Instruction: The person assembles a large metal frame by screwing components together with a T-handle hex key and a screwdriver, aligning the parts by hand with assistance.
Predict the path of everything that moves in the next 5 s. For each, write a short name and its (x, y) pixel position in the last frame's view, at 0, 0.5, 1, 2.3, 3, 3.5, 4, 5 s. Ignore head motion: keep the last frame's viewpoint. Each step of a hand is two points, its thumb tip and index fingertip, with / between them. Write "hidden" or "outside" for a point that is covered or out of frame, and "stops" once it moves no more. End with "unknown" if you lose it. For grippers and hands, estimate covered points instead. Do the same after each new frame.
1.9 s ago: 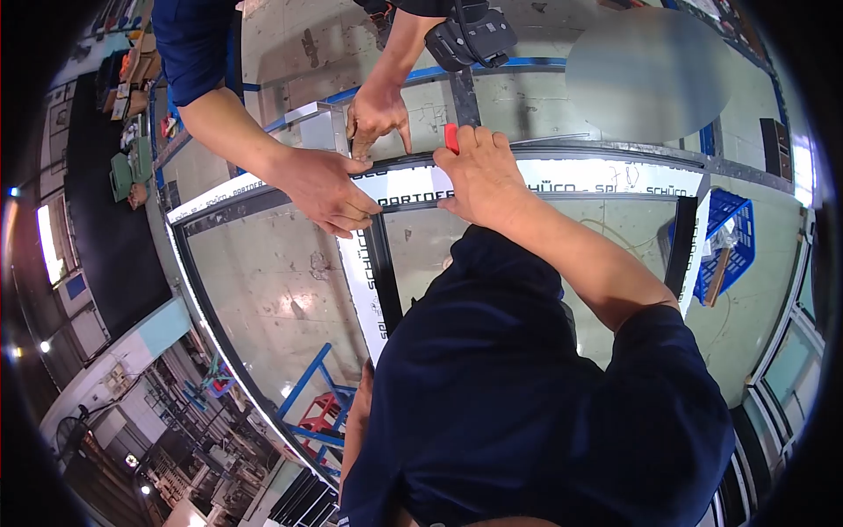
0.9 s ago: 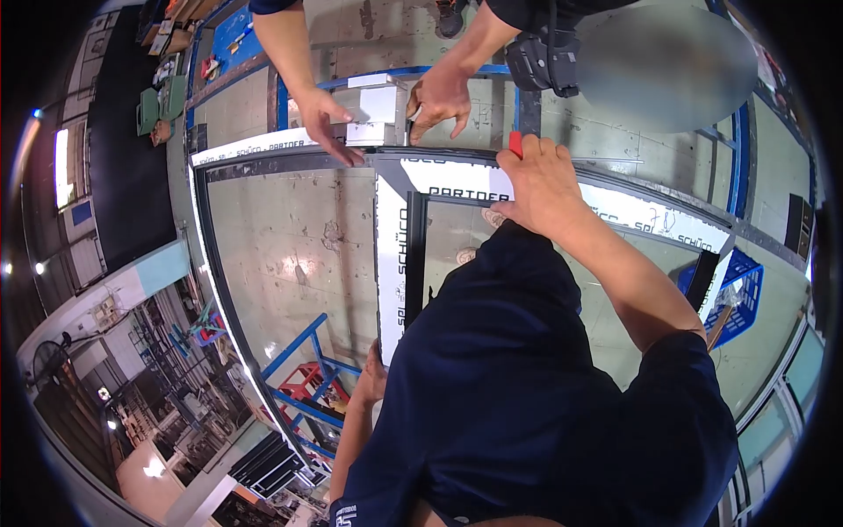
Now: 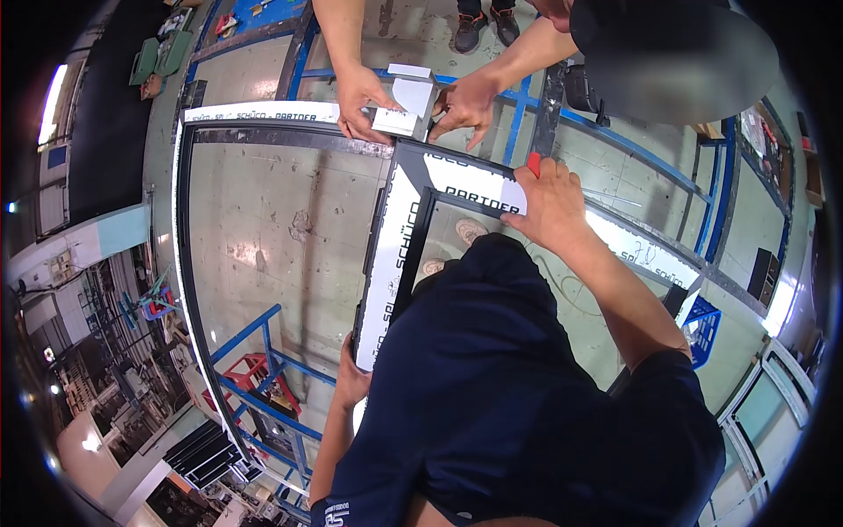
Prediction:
red T-handle hex key: (533, 163) (514, 150) (495, 172) (280, 329) (311, 329) stops
black metal window sash with white tape: (400, 244) (401, 250) (411, 263) (371, 368) stops
left hand: (387, 363)/(349, 333) (387, 363)/(349, 331) (383, 363)/(347, 331) (301, 328)/(309, 315) (322, 333)/(327, 320) (326, 333)/(332, 320) unknown
right hand: (513, 219)/(525, 177) (504, 210)/(505, 161) (482, 223)/(478, 174) (254, 336)/(248, 323) (290, 326)/(288, 321) (295, 324)/(291, 319) unknown

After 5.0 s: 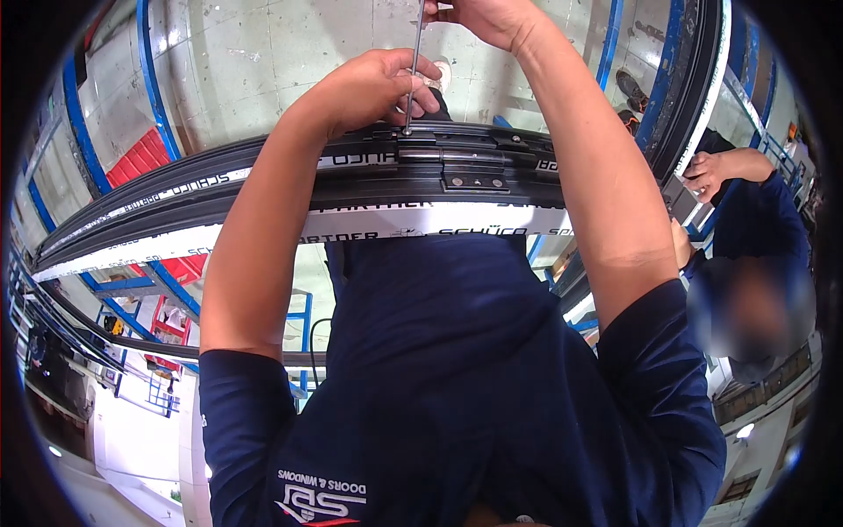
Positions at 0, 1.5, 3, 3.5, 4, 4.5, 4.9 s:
red T-handle hex key: (418, 42) (418, 36) (533, 399) (529, 354) (516, 366) (510, 386) (620, 317)
left hand: (428, 85)/(436, 80) (418, 80)/(422, 83) (539, 348)/(557, 335) (539, 368)/(542, 364) (529, 362)/(533, 364) (520, 372)/(523, 366) (585, 309)/(600, 303)
right hand: outside outside (528, 412)/(587, 441) (516, 345)/(534, 332) (453, 319)/(445, 311) (438, 306)/(437, 297) (503, 308)/(508, 299)

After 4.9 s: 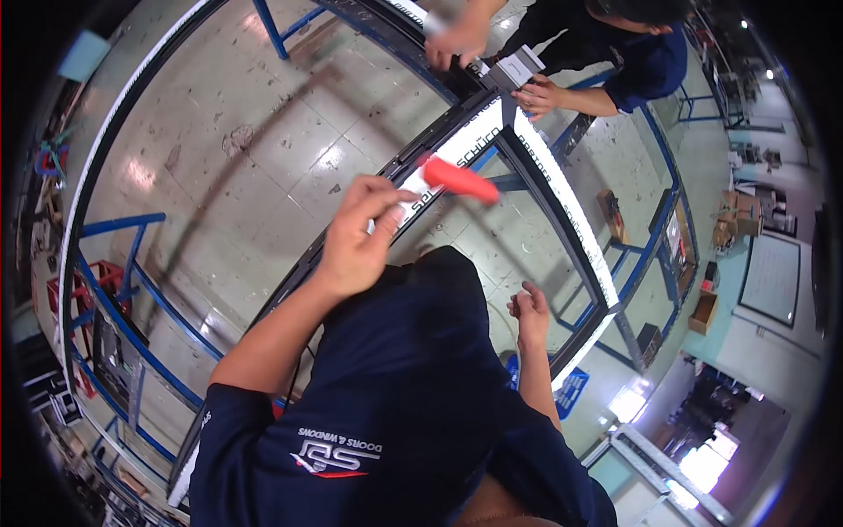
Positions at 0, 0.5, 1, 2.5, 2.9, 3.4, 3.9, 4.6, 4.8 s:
red T-handle hex key: (448, 182) (341, 99) (345, 115) stops
left hand: (399, 211)/(410, 197) (363, 108)/(363, 110) (368, 122)/(366, 125) (365, 125)/(373, 125) (367, 131)/(376, 131) (367, 130)/(376, 132) (368, 131)/(378, 136) (373, 134)/(382, 140) (374, 135)/(383, 140)
right hand: (520, 294)/(522, 284) (539, 195)/(532, 191) (531, 195)/(525, 197) (330, 85)/(328, 90) (305, 99)/(298, 95) (312, 99)/(310, 97) (307, 108)/(308, 106) (328, 75)/(319, 95) (321, 84)/(313, 103)

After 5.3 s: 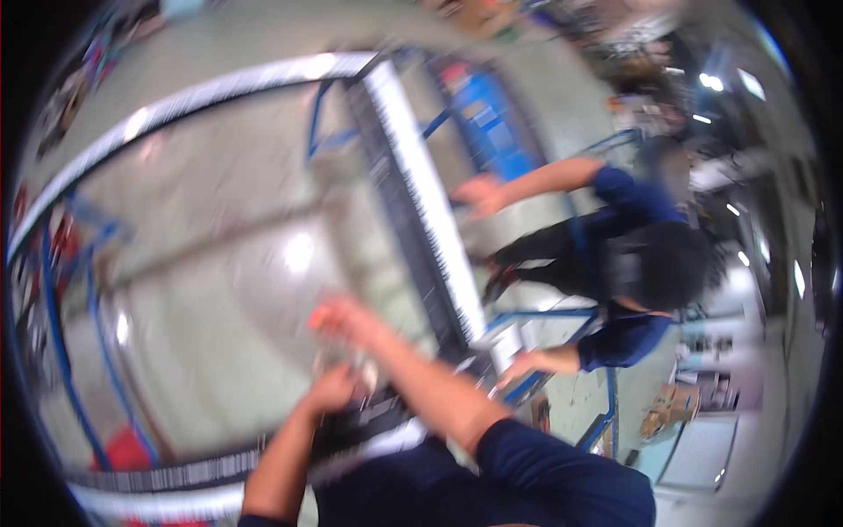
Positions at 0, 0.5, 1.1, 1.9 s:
red T-handle hex key: (323, 329) (326, 321) (345, 347) (331, 303)
left hand: (356, 375)/(361, 378) (358, 372)/(362, 373) (359, 369)/(363, 373) (350, 360)/(349, 345)
right hand: (321, 303)/(312, 301) (309, 310)/(304, 308) (307, 297)/(304, 309) (320, 272)/(310, 273)

